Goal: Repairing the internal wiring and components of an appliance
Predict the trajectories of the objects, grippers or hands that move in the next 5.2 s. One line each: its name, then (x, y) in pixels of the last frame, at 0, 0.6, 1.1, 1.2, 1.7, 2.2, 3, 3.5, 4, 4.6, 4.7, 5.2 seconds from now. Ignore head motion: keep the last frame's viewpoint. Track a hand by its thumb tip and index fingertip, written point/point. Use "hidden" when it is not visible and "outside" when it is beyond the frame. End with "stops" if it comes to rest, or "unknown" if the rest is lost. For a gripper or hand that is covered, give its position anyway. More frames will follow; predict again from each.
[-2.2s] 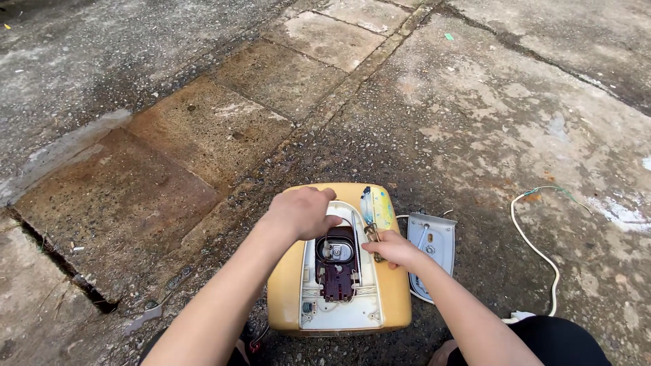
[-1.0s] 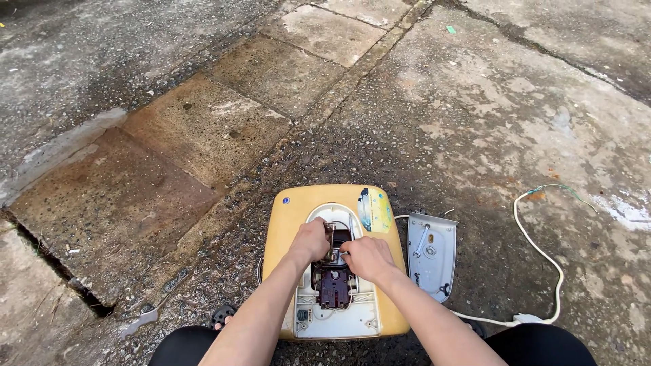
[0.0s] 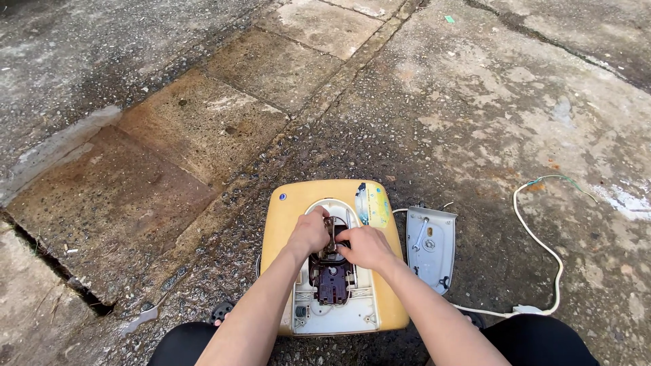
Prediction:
small metal bracket: (330, 236) (347, 230) (345, 230) (345, 231) (346, 228) (347, 228) (338, 246) (337, 245) (333, 248) stops
left hand: (324, 232)/(326, 218) (311, 237)/(311, 235) (318, 249)/(318, 248) (322, 248)/(318, 246) (327, 247)/(319, 247) (323, 252)/(320, 254) (325, 249)/(322, 249) (323, 248)/(321, 250) stops
right hand: (343, 248)/(339, 243) (348, 227)/(351, 239) (349, 226)/(352, 237) (349, 226)/(352, 237) (348, 224)/(353, 237) (348, 223)/(353, 237) (341, 238)/(350, 250) (341, 235)/(348, 246) (340, 246)/(344, 255) (337, 252)/(336, 253) stops

